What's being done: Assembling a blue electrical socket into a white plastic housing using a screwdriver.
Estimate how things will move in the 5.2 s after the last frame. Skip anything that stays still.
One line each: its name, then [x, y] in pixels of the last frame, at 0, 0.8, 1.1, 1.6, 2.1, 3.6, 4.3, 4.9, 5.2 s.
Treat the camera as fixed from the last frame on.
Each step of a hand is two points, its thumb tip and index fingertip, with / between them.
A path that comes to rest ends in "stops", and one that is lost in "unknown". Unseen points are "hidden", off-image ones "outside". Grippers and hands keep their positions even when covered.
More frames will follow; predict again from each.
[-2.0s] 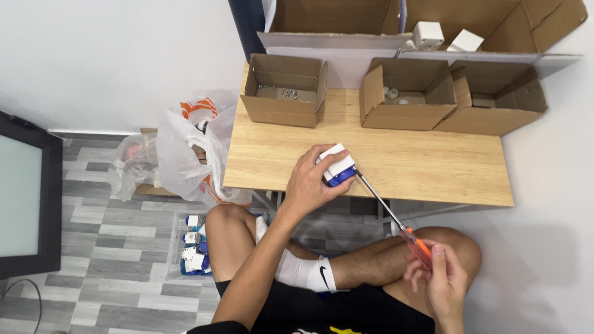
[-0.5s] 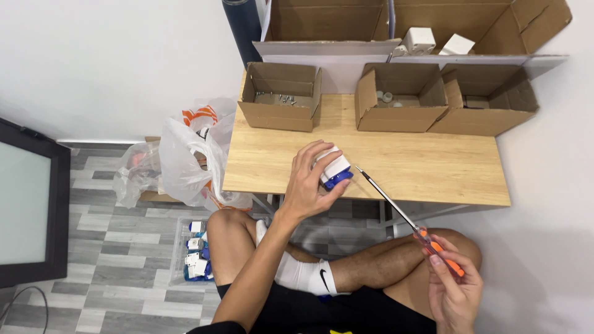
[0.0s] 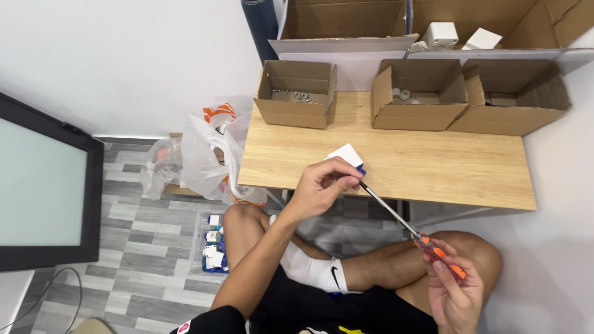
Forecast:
orange-handled screwdriver: [418, 236] [431, 236] [412, 236] [406, 235] [405, 234] [409, 230] [403, 230] [404, 229] [409, 232]
left hand: [356, 180]/[360, 176] [343, 169]/[352, 146] [352, 184]/[360, 153] stops
right hand: [438, 267]/[444, 262] [453, 265]/[459, 253] [433, 262]/[439, 251] [424, 258]/[430, 248] [427, 252]/[425, 242] [438, 254]/[431, 238] [432, 250]/[422, 239] [437, 250]/[426, 241] [419, 256]/[428, 248]

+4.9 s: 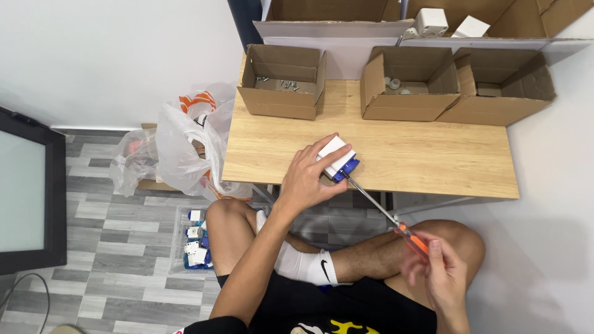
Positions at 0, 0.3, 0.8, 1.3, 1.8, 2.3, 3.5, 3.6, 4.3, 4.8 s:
orange-handled screwdriver: [396, 223] [401, 226] [398, 227] [400, 224] [403, 226] [403, 224] [395, 233] [400, 234] [400, 240] [443, 243]
white plastic housing: [335, 155] [335, 155] [335, 154] [335, 155] [335, 154] [334, 154] [332, 155] [334, 156] [333, 168] [334, 164]
left hand: [346, 181]/[349, 148] [347, 180]/[349, 148] [347, 181]/[349, 148] [346, 180]/[349, 147] [346, 179]/[349, 147] [346, 177]/[346, 146] [345, 177]/[346, 146] [346, 177]/[346, 146] [337, 176]/[344, 174] [329, 163]/[326, 158]
right hand: [430, 243]/[418, 234] [412, 249]/[421, 242] [420, 245]/[412, 234] [430, 242]/[418, 231] [417, 249]/[421, 247] [421, 246]/[426, 235] [409, 254]/[409, 241] [414, 258]/[416, 245] [414, 261]/[416, 248] [463, 272]/[467, 261]

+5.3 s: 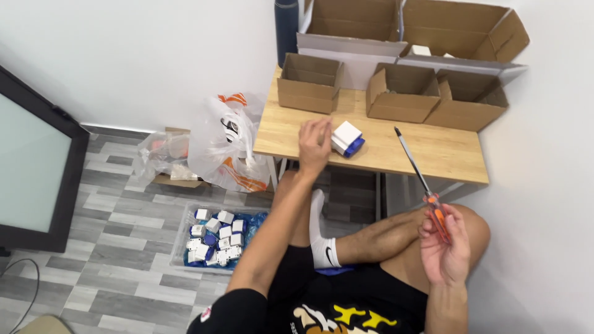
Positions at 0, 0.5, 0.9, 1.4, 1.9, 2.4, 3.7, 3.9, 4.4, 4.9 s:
orange-handled screwdriver: [429, 193] [434, 196] [453, 206] [427, 151] [412, 138] [414, 138] [417, 132] stops
white plastic housing: [344, 135] [344, 135] [348, 133] [347, 133] [352, 133] [356, 132] [355, 113] stops
blue electrical socket: [355, 147] [355, 147] [357, 143] [358, 141] [364, 138] [367, 135] [367, 117] stops
left hand: [331, 126]/[332, 118] [322, 71]/[323, 64] [346, 137]/[351, 118] [349, 151]/[355, 122] [344, 150]/[358, 119] [348, 149]/[357, 122] [353, 114]/[360, 107] [355, 114]/[361, 109] [355, 126]/[357, 110] [353, 125]/[351, 114]
right hand: [449, 218]/[445, 208] [457, 221]/[453, 211] [475, 236]/[473, 223] [444, 166]/[446, 158] [428, 148]/[430, 138] [427, 150]/[429, 137] [358, 133]/[358, 108] [358, 134]/[359, 111] stops

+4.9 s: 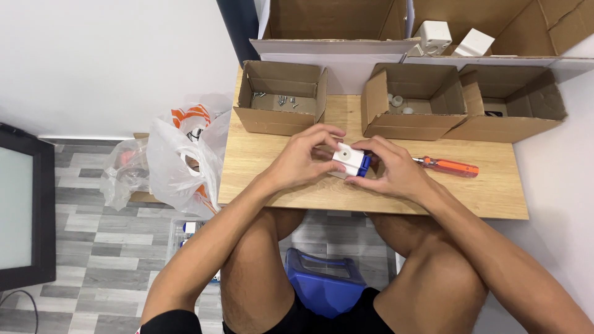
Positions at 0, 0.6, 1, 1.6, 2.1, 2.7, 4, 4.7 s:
white plastic housing: [348, 161] [347, 161] [347, 162] [348, 165] [349, 165] [356, 160] [349, 149] [352, 138]
blue electrical socket: [365, 164] [364, 165] [364, 165] [366, 168] [368, 168] [374, 164] [367, 151] [375, 142]
small white threaded cap: [344, 154] [344, 153] [343, 152] [404, 107] [411, 100] [381, 115] hidden hidden
left hand: [343, 169]/[339, 155] [348, 167]/[352, 145] [346, 157]/[341, 150] [411, 115]/[402, 110] [416, 108]/[424, 90] [394, 122]/[387, 108] [359, 176]/[369, 139] [364, 161]/[376, 124]
right hand: [350, 180]/[352, 148] [350, 180]/[352, 148] [350, 181]/[351, 148] [349, 184]/[355, 150] [350, 185]/[353, 149] [385, 129]/[387, 104] [376, 152]/[380, 127] [368, 154]/[374, 128]

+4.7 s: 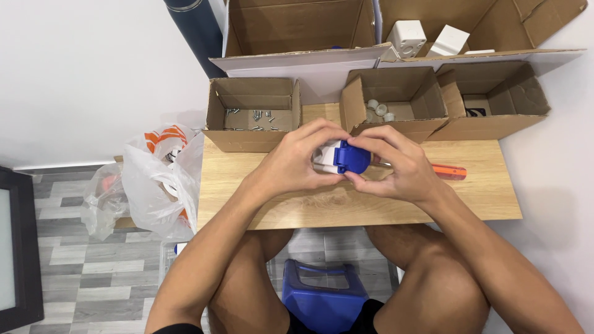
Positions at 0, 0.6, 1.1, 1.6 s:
white plastic housing: [326, 157] [329, 154] [337, 173] [336, 174]
blue electrical socket: [352, 158] [369, 151] [380, 151] [378, 157]
left hand: [343, 176]/[351, 138] [341, 175]/[341, 136] [339, 190]/[344, 163] [335, 190]/[342, 164]
right hand: [346, 170]/[349, 142] [366, 164]/[370, 132] [402, 150]/[373, 128] [400, 155]/[361, 139]

